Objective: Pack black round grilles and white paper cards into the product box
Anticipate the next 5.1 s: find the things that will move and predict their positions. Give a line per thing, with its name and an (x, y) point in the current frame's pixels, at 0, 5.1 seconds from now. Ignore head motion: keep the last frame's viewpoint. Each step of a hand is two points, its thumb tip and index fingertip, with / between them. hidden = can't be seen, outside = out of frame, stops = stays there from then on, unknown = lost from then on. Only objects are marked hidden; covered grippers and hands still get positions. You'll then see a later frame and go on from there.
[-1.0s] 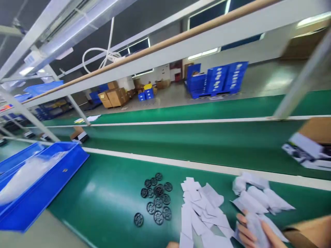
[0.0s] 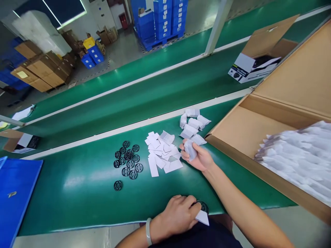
white wrapped packet: (190, 149) (101, 128)
left hand: (199, 220)/(199, 208) (88, 152)/(88, 147)
right hand: (192, 143)/(185, 143) (93, 128)/(95, 127)

